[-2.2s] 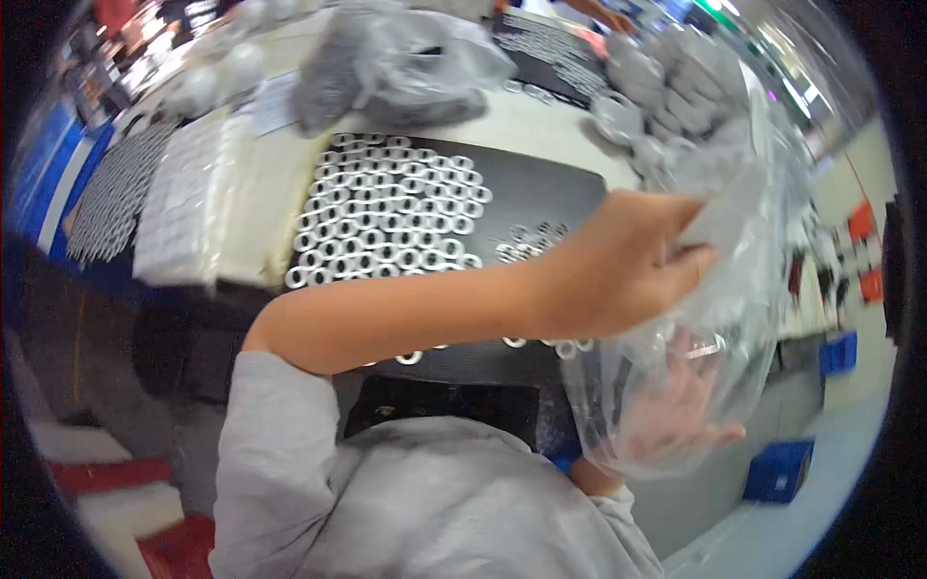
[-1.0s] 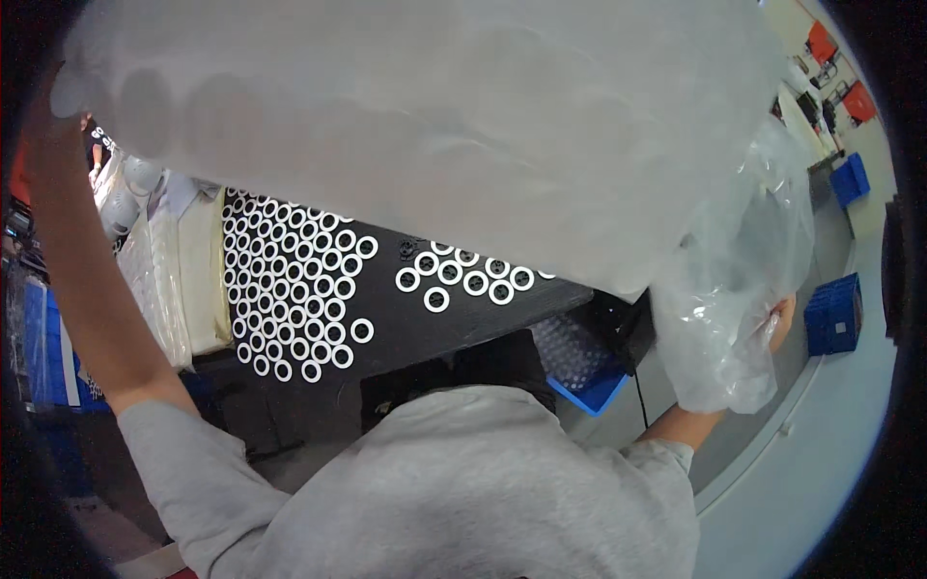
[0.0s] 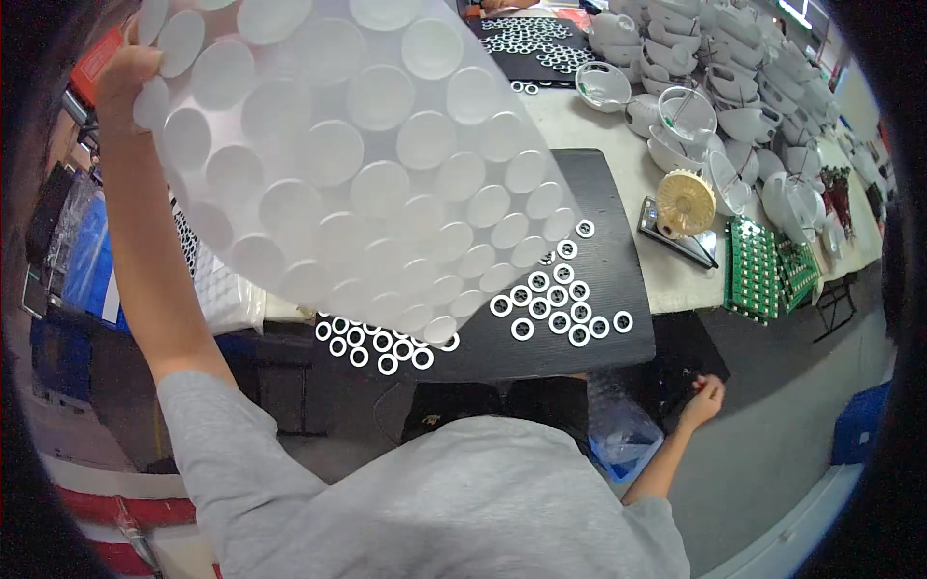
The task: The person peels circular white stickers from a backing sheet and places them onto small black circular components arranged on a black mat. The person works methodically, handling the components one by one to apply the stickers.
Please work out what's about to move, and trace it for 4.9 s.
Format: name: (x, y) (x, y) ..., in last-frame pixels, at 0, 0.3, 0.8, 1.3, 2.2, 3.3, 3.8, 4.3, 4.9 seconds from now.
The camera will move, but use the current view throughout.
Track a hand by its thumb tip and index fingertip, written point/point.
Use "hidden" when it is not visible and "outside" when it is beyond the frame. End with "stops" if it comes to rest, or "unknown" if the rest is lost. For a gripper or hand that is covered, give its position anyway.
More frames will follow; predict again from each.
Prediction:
translucent sheet of round white stickers: (355, 159) (314, 150) (286, 421) (401, 447) (500, 428) (504, 419) (504, 422) (496, 413) (493, 412)
white ring sticker: hidden hidden hidden hidden (486, 398) (522, 274) (517, 273) stops
left hand: (151, 39)/(164, 23) (121, 90)/(127, 72) (208, 427)/(198, 396) (387, 441)/(385, 431) (480, 425)/(489, 414) (484, 418)/(469, 416) (485, 424)/(470, 420) (472, 414)/(460, 411) (474, 414)/(459, 412)
right hand: (709, 377)/(707, 377) (669, 329)/(706, 284) (403, 422)/(366, 414) (395, 441)/(368, 425) (500, 400)/(501, 393) (524, 264)/(532, 260) (522, 270)/(522, 262) (515, 288)/(517, 268) (517, 278)/(516, 269)

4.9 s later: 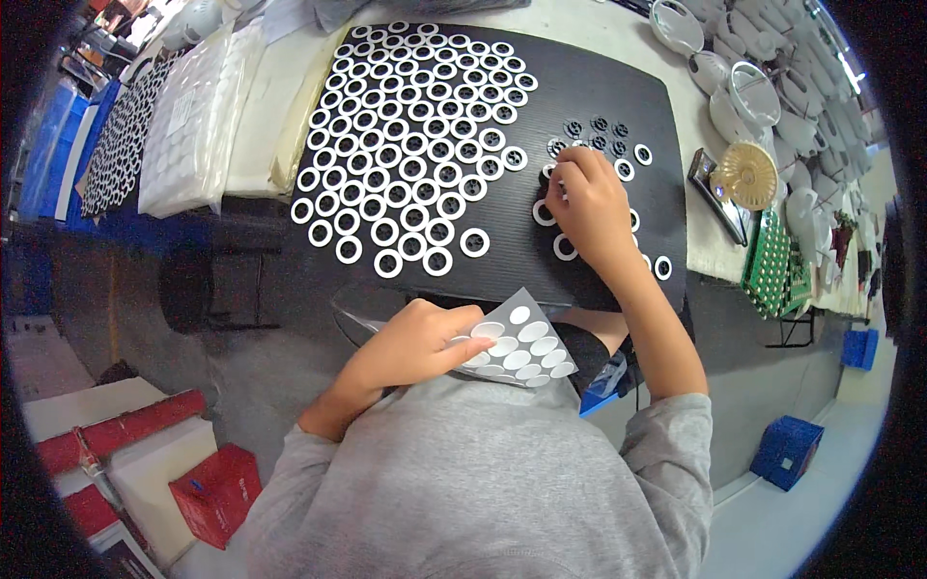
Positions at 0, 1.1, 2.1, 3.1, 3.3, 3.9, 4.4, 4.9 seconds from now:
left hand: (492, 345)/(469, 338) (491, 343)/(468, 334) (496, 332)/(481, 322) (492, 331)/(473, 321) (490, 331)/(469, 325) stops
right hand: (557, 185)/(560, 175) (553, 186)/(559, 185) (561, 187)/(558, 174) (558, 188)/(558, 179) (554, 190)/(556, 181) (557, 176)/(559, 164) (549, 174)/(556, 167) (544, 171)/(546, 165)

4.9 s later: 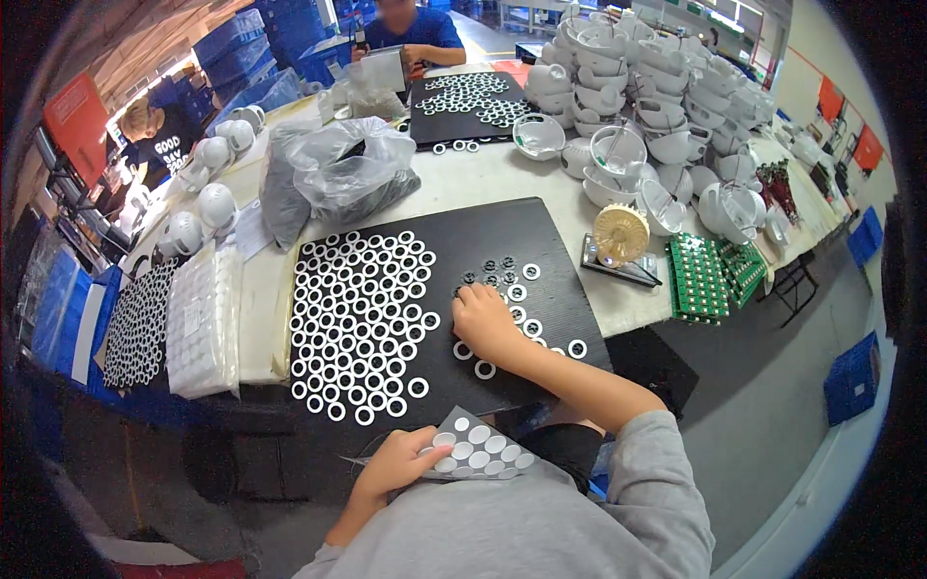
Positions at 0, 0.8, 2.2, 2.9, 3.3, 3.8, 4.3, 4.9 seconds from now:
translucent sheet of round white stickers: (475, 450) (477, 448) (471, 449) (464, 453) (460, 452) (429, 442) (452, 435) (471, 451)
left hand: (450, 449)/(439, 449) (457, 446)/(445, 447) (454, 443)/(447, 443) (447, 446)/(445, 441) (443, 444)/(439, 443) (400, 454)/(389, 457) (446, 456)/(448, 456) (470, 454)/(478, 448)
right hand: (462, 318)/(462, 313) (471, 325)/(466, 314) (483, 304)/(478, 300) (486, 313)/(481, 306) (484, 312)/(481, 306) (479, 308)/(473, 301) (464, 464)/(442, 443) (484, 446)/(470, 424)

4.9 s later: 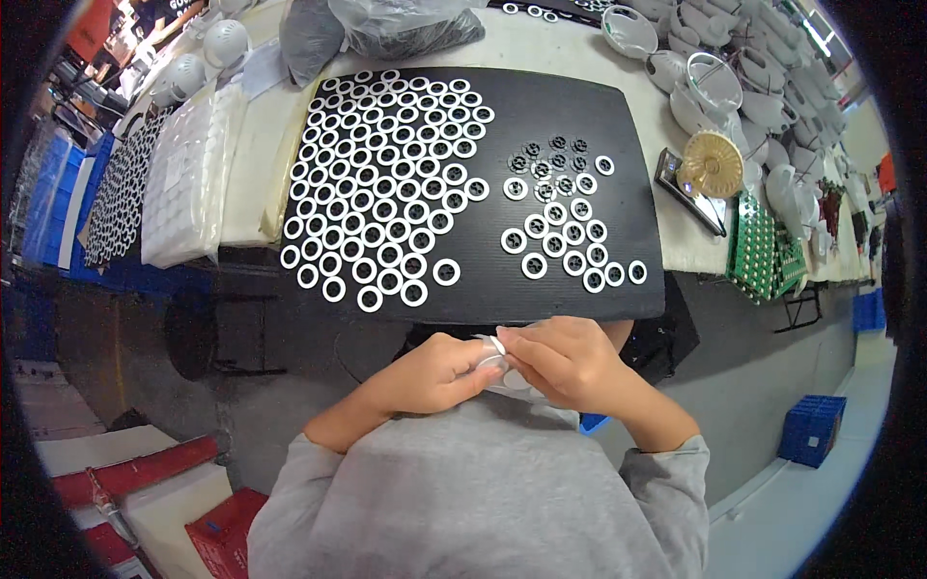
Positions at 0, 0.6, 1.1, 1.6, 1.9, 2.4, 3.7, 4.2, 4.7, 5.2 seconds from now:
translucent sheet of round white stickers: (500, 371) (505, 367) (507, 360) (533, 353) (524, 342) (530, 343) (498, 338) (494, 358) (521, 343) (523, 344)
white ring sticker: (497, 345) (500, 335) (502, 340) (582, 282) (549, 190) (549, 192) (542, 189) stops
white ring sticker: hidden hidden hidden hidden hidden hidden hidden (504, 361) (572, 184) (568, 187)
left hand: (499, 375)/(507, 366) (500, 365)/(507, 358) (498, 367)/(508, 361) (492, 367)/(515, 337) (479, 367)/(501, 335) (478, 366)/(496, 345) (470, 378)/(484, 368) (473, 399)/(494, 376) (469, 381)/(487, 362) (469, 379)/(485, 363)
right hand: (516, 366)/(509, 337) (519, 354)/(513, 330) (526, 364)/(524, 338) (561, 286)/(565, 271) (566, 185)/(569, 180) (562, 183)/(565, 182) (517, 365)/(516, 340) (524, 364)/(520, 354) (583, 178)/(588, 175) (577, 179)/(587, 178)

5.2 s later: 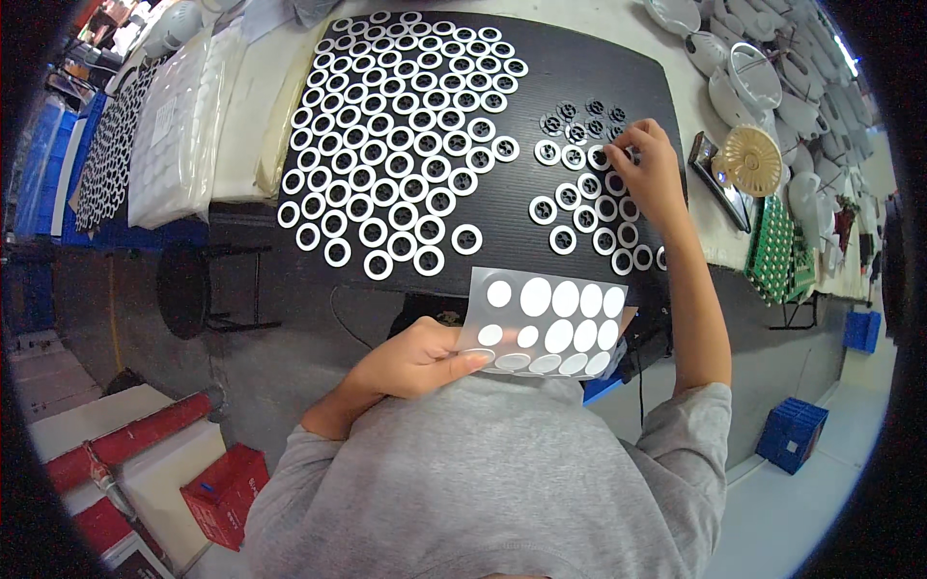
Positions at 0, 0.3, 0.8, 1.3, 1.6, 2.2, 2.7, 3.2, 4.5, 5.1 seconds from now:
translucent sheet of round white stickers: (543, 324) (544, 323) (540, 321) (508, 315) (507, 341) (525, 324) (530, 326) hidden (510, 342) (507, 347)
white ring sticker: hidden hidden hidden (540, 323) (536, 341) (622, 133) stops
left hand: (483, 359)/(501, 341) (485, 358)/(499, 342) (481, 358)/(497, 340) (470, 357)/(491, 341) (469, 380)/(492, 352) (464, 352)/(491, 332) (466, 353)/(493, 334) unknown
right hand: (611, 150)/(620, 150) (610, 151)/(618, 150) (610, 164)/(618, 156) (546, 345)/(555, 322) (554, 344)/(551, 334) (632, 128)/(634, 127) (626, 128)/(633, 129) (629, 130)/(635, 132) (560, 386)/(562, 330) (548, 356)/(555, 315)

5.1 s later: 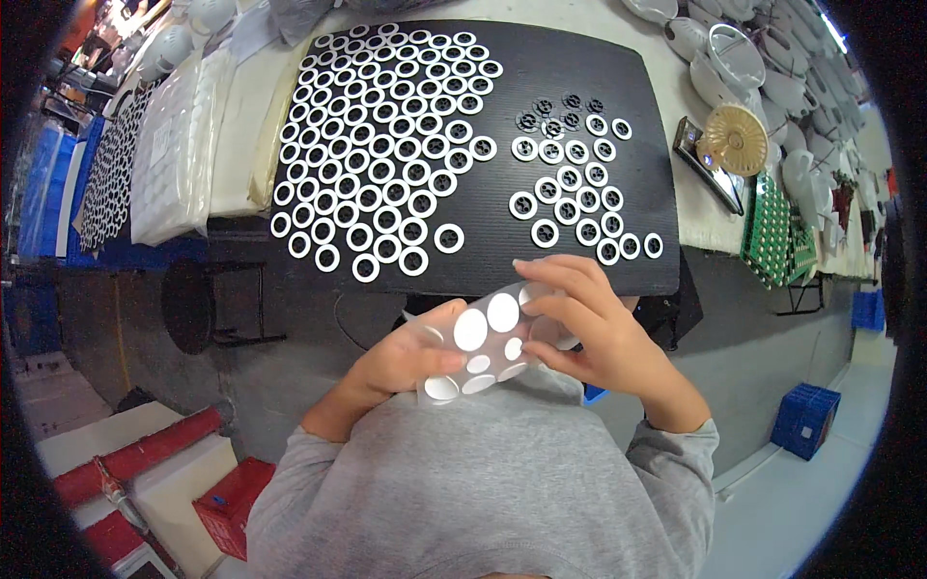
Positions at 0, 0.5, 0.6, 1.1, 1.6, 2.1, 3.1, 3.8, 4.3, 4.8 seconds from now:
translucent sheet of round white stickers: (492, 342) (480, 337) (476, 334) (470, 343) (483, 337) (482, 322) (489, 326) (473, 312) (453, 330) (459, 355)
white ring sticker: hidden hidden (537, 338) (531, 336) (540, 336) (550, 293) (596, 105) stops
left hand: (461, 358)/(486, 323) (427, 314)/(468, 300) (422, 311)/(465, 302) (431, 327)/(466, 317) (431, 328)/(459, 318) (426, 322)/(454, 319) (434, 333)/(456, 325) (395, 315)/(443, 286) (382, 328)/(446, 291) (380, 356)/(441, 321)
right hand: (535, 349)/(537, 306) (534, 357)/(530, 306) (531, 361)/(525, 312) (541, 345)/(521, 327) (545, 344)/(556, 326) (570, 283)/(574, 272) (606, 102)/(612, 109) (569, 291)/(576, 253) (531, 336)/(525, 301) (550, 340)/(537, 330)

